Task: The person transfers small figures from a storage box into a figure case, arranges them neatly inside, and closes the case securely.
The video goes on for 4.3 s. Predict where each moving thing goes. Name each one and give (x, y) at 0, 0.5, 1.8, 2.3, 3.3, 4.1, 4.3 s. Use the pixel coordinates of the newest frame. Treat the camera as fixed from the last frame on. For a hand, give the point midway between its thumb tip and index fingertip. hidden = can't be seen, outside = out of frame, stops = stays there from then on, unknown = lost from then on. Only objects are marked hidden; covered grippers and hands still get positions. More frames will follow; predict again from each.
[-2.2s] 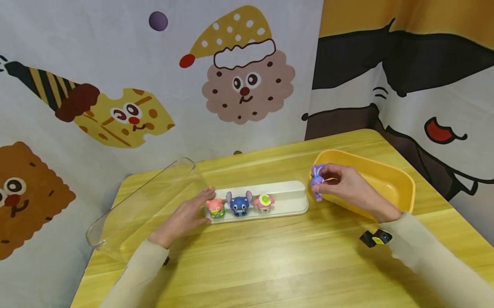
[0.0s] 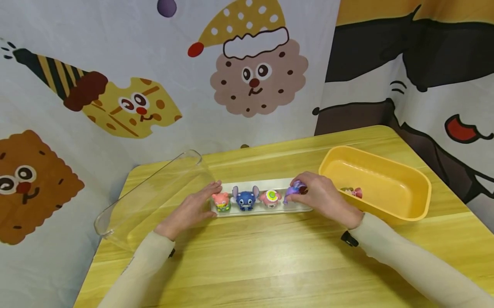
olive green and pink figure: (352, 192) (352, 192) (352, 192) (352, 192) (350, 187) (355, 178) (351, 172)
right hand: (291, 195) (289, 197) (333, 165) (343, 170) (340, 194) (348, 175) (348, 168)

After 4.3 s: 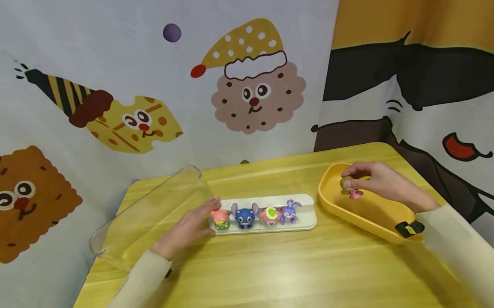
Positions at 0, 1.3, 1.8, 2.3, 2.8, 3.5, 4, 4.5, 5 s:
olive green and pink figure: (350, 188) (310, 208) (304, 213) stops
clear plastic case cover: (152, 219) (152, 219) (152, 219) (152, 219) (152, 219) (152, 219) (152, 219) (150, 213) (142, 201)
left hand: (219, 220) (218, 219) (219, 217) (219, 218) (215, 215) (142, 214) (102, 227) (114, 228) (102, 221)
right hand: (346, 184) (312, 207) (306, 211) (304, 215) (315, 198) (304, 181) (292, 175) (285, 177) (284, 170)

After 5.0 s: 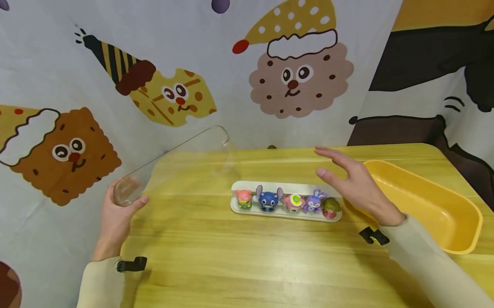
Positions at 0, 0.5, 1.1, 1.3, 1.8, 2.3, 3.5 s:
clear plastic case cover: (178, 174) (202, 159) (245, 162) (253, 166) (274, 172) (286, 178) (289, 185)
left hand: (139, 187) (155, 171) (193, 163) (201, 164) (219, 164) (231, 169) (241, 172)
right hand: (318, 161) (303, 150) (312, 156) (319, 161) (340, 171) (353, 181) (348, 189)

